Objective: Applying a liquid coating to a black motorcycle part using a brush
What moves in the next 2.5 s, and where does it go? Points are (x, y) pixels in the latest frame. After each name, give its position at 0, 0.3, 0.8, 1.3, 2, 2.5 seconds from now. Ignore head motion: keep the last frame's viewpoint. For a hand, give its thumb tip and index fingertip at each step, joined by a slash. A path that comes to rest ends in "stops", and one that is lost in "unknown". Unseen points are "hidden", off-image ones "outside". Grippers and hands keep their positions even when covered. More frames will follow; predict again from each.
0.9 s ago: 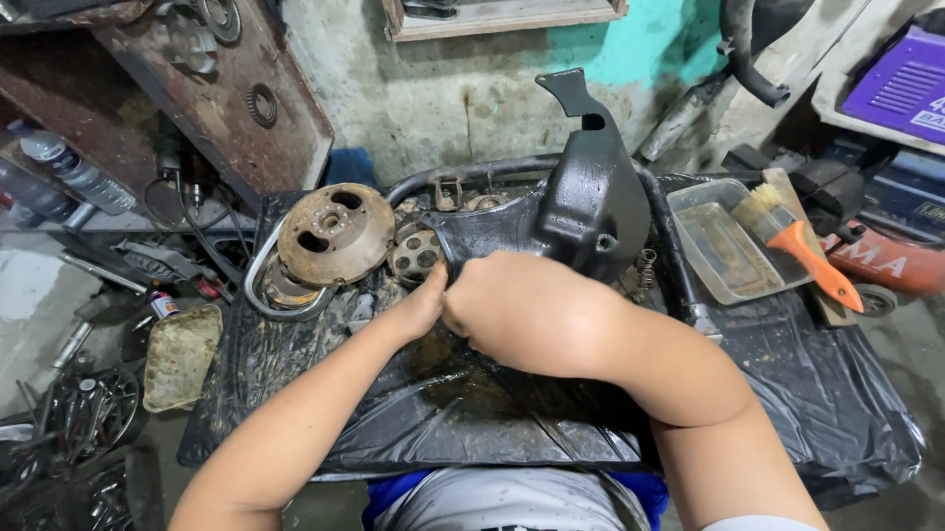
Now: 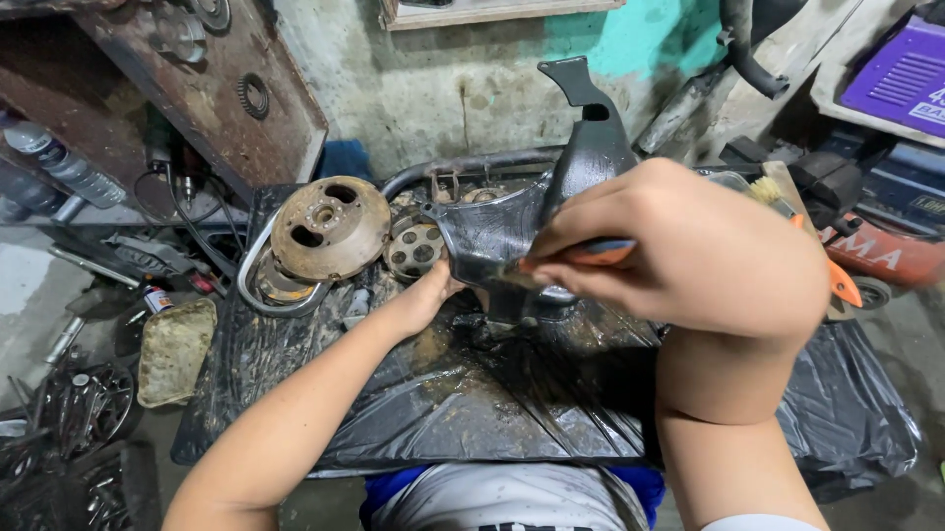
small paintbrush with orange and blue handle: (573, 258) (598, 191) (506, 231) (535, 290) (518, 277) (575, 227)
left hand: (448, 258)/(491, 269) (445, 259)/(490, 257) (442, 254)/(497, 260) (440, 251)/(467, 241) (442, 247)/(496, 272) (442, 251)/(495, 263)
right hand: (539, 283)/(529, 274) (559, 216)/(558, 204) (481, 254)/(472, 246) (547, 312)/(508, 317) (525, 308)/(494, 304) (540, 242)/(541, 235)

